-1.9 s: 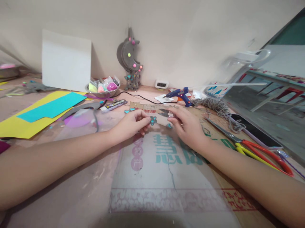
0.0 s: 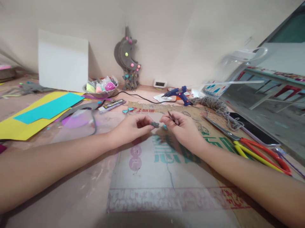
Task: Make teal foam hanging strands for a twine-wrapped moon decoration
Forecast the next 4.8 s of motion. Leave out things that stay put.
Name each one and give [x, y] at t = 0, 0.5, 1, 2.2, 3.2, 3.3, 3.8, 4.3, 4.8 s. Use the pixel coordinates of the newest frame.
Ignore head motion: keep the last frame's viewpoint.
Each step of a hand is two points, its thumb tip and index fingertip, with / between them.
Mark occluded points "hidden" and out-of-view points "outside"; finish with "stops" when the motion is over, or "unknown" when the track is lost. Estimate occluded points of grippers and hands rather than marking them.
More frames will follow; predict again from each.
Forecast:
small teal foam ornament wrapped in grey twine: [155, 125] [154, 127] [156, 124] [153, 122] [151, 120] [151, 120] [150, 120] [152, 119] [153, 119]
small metal thread snips: [172, 118] [168, 123] [170, 123] [174, 113] [161, 119] [161, 119] [161, 119] [162, 116] [163, 115]
left hand: [155, 128]/[152, 129] [146, 125]/[153, 124] [153, 122]/[152, 127] [153, 120]/[150, 125] [151, 118]/[147, 123] [151, 118]/[147, 123] [151, 118]/[147, 124] [151, 119]/[151, 122] [151, 119]/[153, 118]
right hand: [163, 118]/[164, 125] [157, 124]/[161, 133] [159, 124]/[165, 132] [171, 116]/[159, 110] [163, 121]/[158, 117] [162, 121]/[157, 118] [162, 121]/[157, 119] [165, 118]/[160, 112] [165, 119]/[160, 112]

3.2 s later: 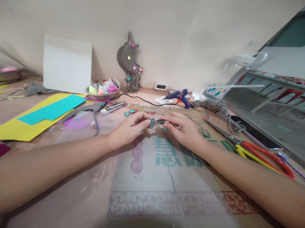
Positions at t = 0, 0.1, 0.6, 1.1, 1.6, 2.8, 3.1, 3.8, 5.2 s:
left hand: [152, 121]/[149, 125] [152, 121]/[149, 125] [152, 121]/[149, 126] [153, 122]/[152, 124] [153, 121]/[155, 120] [150, 120]/[151, 120] [149, 121]/[152, 121] [150, 120]/[152, 121] [152, 120]/[149, 123]

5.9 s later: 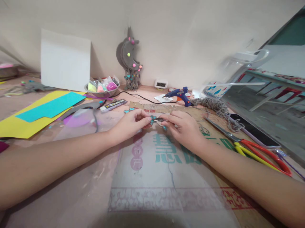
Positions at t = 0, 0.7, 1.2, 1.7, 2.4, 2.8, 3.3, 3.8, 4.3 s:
small teal foam ornament wrapped in grey twine: [152, 119] [151, 116] [152, 118] [156, 124] [157, 124] [154, 121] stops
small metal thread snips: [161, 120] [163, 116] [167, 115] [167, 127] [170, 125] [165, 118] [161, 120] stops
left hand: [153, 119]/[148, 122] [150, 115]/[149, 118] [152, 116]/[150, 119] [157, 126]/[158, 126] [155, 124]/[155, 129] [153, 123]/[149, 126] stops
right hand: [163, 122]/[159, 117] [166, 119]/[161, 115] [164, 119]/[162, 114] [165, 129]/[158, 128] [161, 125]/[160, 126] [164, 122]/[160, 116] stops

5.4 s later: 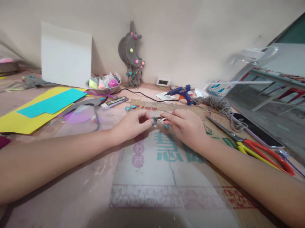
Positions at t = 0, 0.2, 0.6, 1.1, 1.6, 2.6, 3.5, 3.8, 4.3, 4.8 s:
small metal thread snips: [163, 119] [163, 119] [170, 118] [169, 126] [171, 124] [162, 119] stops
left hand: [153, 122]/[150, 125] [153, 122]/[150, 125] [156, 121]/[152, 126] [159, 124]/[156, 127] [158, 123]/[155, 128] [152, 122]/[148, 123] [154, 123]/[149, 126] stops
right hand: [165, 121]/[162, 115] [166, 121]/[162, 115] [164, 122]/[162, 115] [161, 127]/[159, 129] [161, 124]/[161, 127] [165, 123]/[160, 115] stops

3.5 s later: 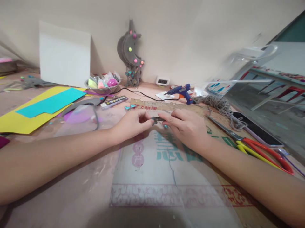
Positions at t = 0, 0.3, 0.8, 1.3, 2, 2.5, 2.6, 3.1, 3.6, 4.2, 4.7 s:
small metal thread snips: [161, 118] [161, 119] [162, 118] [162, 119] [162, 119] [164, 117] [167, 114] [169, 127] [170, 122] [170, 125] [171, 121]
left hand: [154, 122]/[149, 125] [154, 122]/[149, 125] [153, 122]/[149, 124] [154, 122]/[149, 125] [154, 122]/[149, 125] [154, 121]/[150, 124] [154, 121]/[152, 123] [154, 124]/[158, 122] [155, 123]/[156, 119] [156, 124]/[155, 129] [158, 124]/[155, 128]
right hand: [165, 123]/[159, 115] [165, 123]/[159, 115] [166, 120]/[160, 114] [165, 122]/[160, 115] [165, 122]/[159, 115] [166, 121]/[161, 113] [167, 119]/[164, 110] [169, 126]/[161, 122] [166, 123]/[162, 124] [162, 126]/[161, 129] [162, 122]/[163, 126]

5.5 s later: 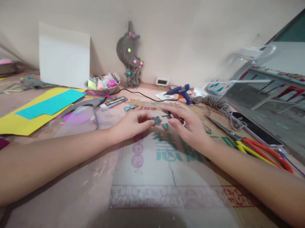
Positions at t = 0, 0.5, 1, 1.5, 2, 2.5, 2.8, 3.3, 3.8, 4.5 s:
small metal thread snips: [170, 115] [162, 117] [161, 117] [162, 117] stops
right hand: [167, 119]/[161, 109] [167, 121]/[161, 113] [167, 121]/[160, 114] stops

